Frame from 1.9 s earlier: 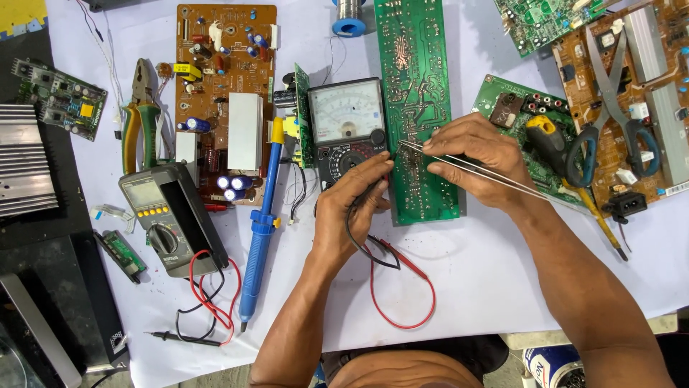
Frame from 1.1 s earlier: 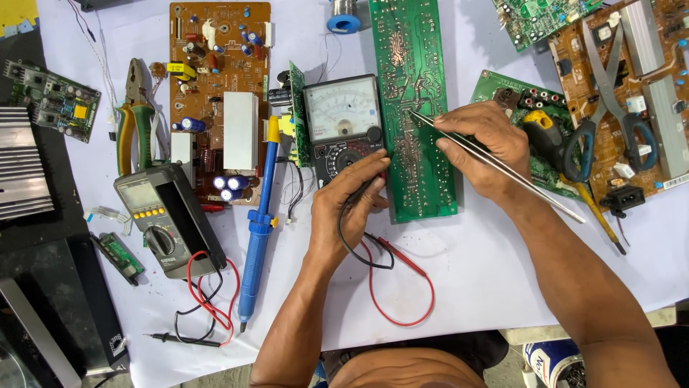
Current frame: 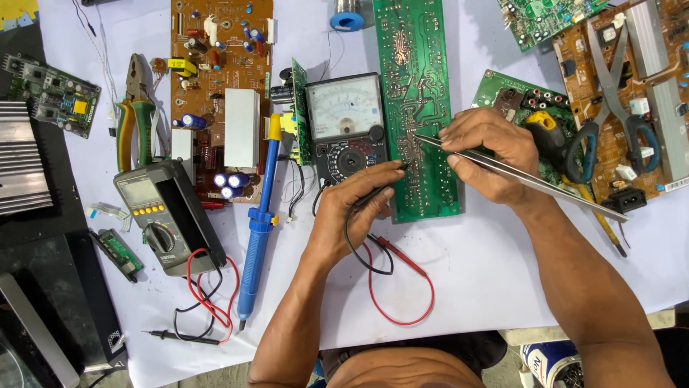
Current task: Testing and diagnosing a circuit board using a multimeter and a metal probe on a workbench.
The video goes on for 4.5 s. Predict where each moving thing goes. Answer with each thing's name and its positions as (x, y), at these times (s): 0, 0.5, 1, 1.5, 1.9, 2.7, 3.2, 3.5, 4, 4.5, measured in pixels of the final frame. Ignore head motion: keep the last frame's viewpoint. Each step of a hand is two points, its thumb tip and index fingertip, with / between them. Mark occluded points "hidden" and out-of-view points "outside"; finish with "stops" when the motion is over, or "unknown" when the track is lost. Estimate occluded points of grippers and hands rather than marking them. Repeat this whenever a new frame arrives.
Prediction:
long metal tweezers: (520, 176) (488, 200) (455, 217) (472, 213) (480, 191) (484, 174) (498, 166) (507, 178) (484, 174) (495, 171)
left hand: (392, 190)/(402, 175) (393, 191)/(403, 175) (395, 191)/(405, 176) (399, 196)/(409, 181) (391, 191)/(401, 173) (383, 181)/(391, 166) (381, 181)/(389, 166) (381, 181)/(389, 166) (378, 178)/(387, 161) (384, 178)/(394, 160)
right hand: (445, 154)/(444, 148) (430, 158)/(433, 156) (422, 165)/(423, 163) (428, 161)/(427, 156) (424, 156)/(422, 144) (430, 146)/(429, 127) (435, 141)/(434, 125) (439, 149)/(437, 142) (426, 151)/(426, 134) (432, 147)/(430, 134)

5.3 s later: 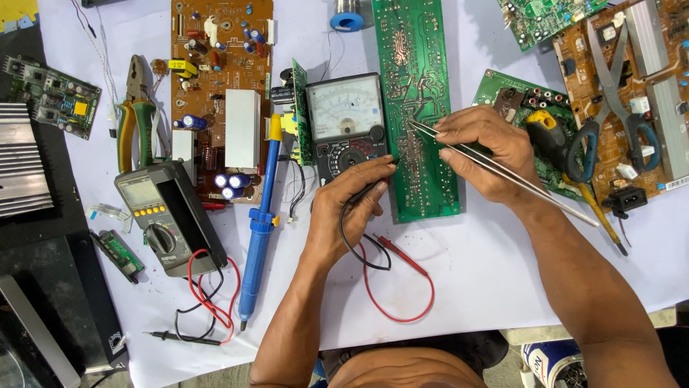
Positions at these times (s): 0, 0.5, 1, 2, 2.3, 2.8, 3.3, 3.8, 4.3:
long metal tweezers: (504, 172) (510, 164) (535, 158) (505, 232) (503, 224) (505, 225) (509, 226) (492, 226) (497, 230)
black multimeter probe with lead: (365, 191) (363, 189) (361, 189) (368, 214) stops
left hand: (385, 183)/(396, 170) (383, 182)/(393, 167) (380, 186)/(390, 172) (390, 207)/(401, 193) (393, 209)/(403, 198) (387, 201)/(396, 188) (384, 197)/(393, 183) (388, 197)/(399, 183) (390, 200)/(401, 188)
right hand: (438, 150)/(438, 141) (442, 141)/(444, 133) (448, 160)/(446, 151) (441, 198)/(443, 192) (447, 191)/(446, 185) (448, 190)/(449, 180) (444, 200)/(443, 188) (439, 196)/(440, 182) (444, 200)/(442, 189)

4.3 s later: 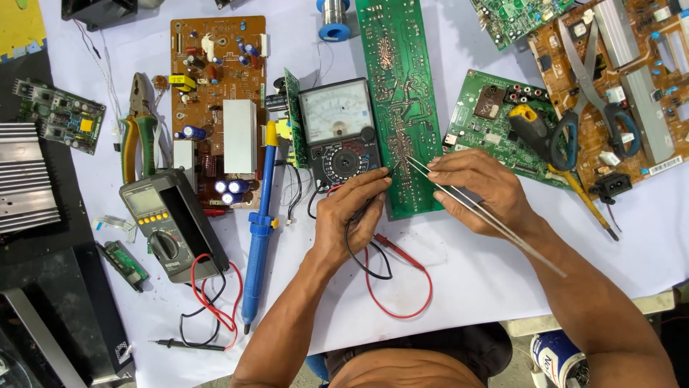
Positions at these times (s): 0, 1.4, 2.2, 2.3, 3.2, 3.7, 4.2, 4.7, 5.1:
long metal tweezers: (487, 217) (485, 209) (495, 212) (495, 214) (470, 206) (468, 197) (474, 195) (468, 194) (468, 196)
right hand: (435, 191)/(431, 181) (437, 187)/(431, 174) (440, 190)/(436, 181) (441, 191)/(436, 184) (424, 189)/(419, 171) (426, 181)/(424, 158) (429, 180)/(424, 160) (425, 180)/(419, 162) (430, 179)/(426, 162)

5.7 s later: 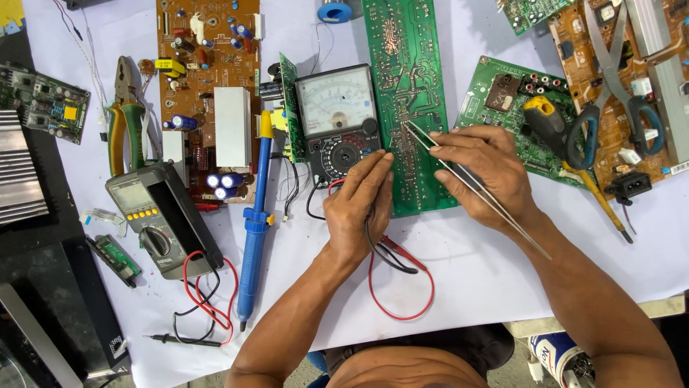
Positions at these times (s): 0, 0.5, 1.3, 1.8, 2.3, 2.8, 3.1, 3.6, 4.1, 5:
long metal tweezers: (478, 190) (484, 188) (491, 200) (496, 202) (488, 200) (493, 200) (483, 195) (475, 192) (483, 201) (488, 202)
right hand: (436, 171)/(430, 150) (437, 168)/(433, 148) (439, 178)/(434, 167) (445, 179)/(442, 165) (443, 177)/(440, 163) (447, 174)/(442, 163) (441, 174)/(439, 158) (433, 173)/(430, 152) (437, 179)/(434, 164) (445, 182)/(441, 169)

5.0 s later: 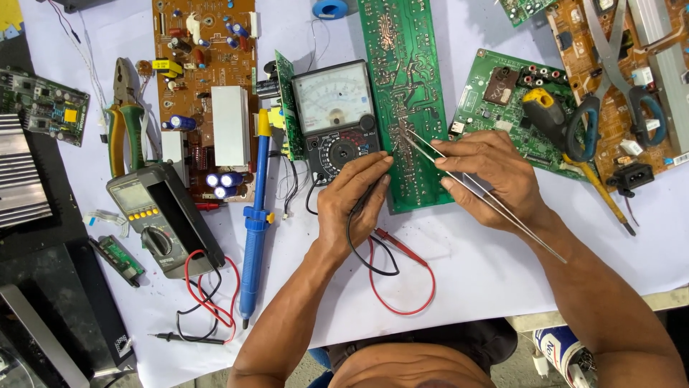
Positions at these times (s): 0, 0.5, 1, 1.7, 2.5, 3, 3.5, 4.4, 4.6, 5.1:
long metal tweezers: (486, 196) (516, 211) (507, 210) (506, 209) (489, 197) (482, 195) (480, 191) (476, 187) (475, 188) (472, 197)
left hand: (387, 177)/(393, 161) (389, 189)/(396, 177) (388, 188)/(396, 175) (389, 194)/(395, 182) (389, 190)/(397, 180) (391, 190)/(399, 179) (388, 187)/(396, 174) (389, 177)/(397, 163) (384, 177)/(392, 162) (390, 182)/(397, 168)
right hand: (443, 177)/(438, 164) (456, 192)/(450, 187) (455, 191)/(449, 184) (452, 197)/(444, 191) (440, 184)/(435, 171) (435, 178)/(432, 164) (436, 175)/(433, 160) (434, 175)/(430, 154) (434, 176)/(428, 155) (429, 182)/(426, 160)

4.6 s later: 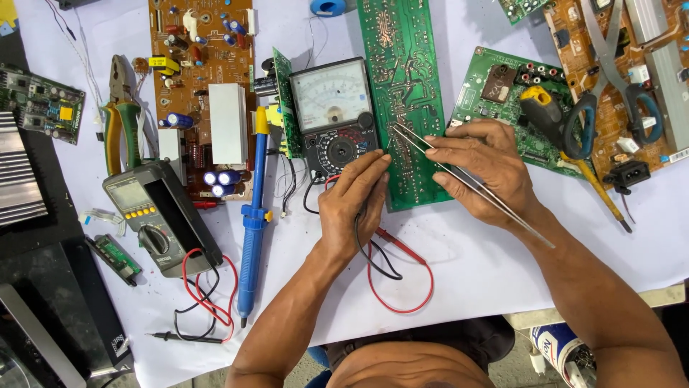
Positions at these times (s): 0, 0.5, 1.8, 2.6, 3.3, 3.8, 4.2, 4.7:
black multimeter probe with lead: (366, 199) (365, 201) (366, 193) (363, 194) (363, 192) (363, 191) (371, 187) (364, 179)
left hand: (383, 175)/(391, 160) (389, 180)/(395, 166) (387, 167)/(392, 154) (384, 169)/(388, 155) (381, 164)/(387, 150) (384, 162)/(389, 150) (387, 159)/(390, 144) (381, 151)/(388, 137)
right hand: (433, 173)/(427, 153) (428, 180)/(424, 158) (421, 158)/(421, 146) (426, 169)/(423, 158) (428, 152)/(426, 140) (426, 155)/(426, 143) (419, 163)/(420, 142) (430, 155)/(426, 142)

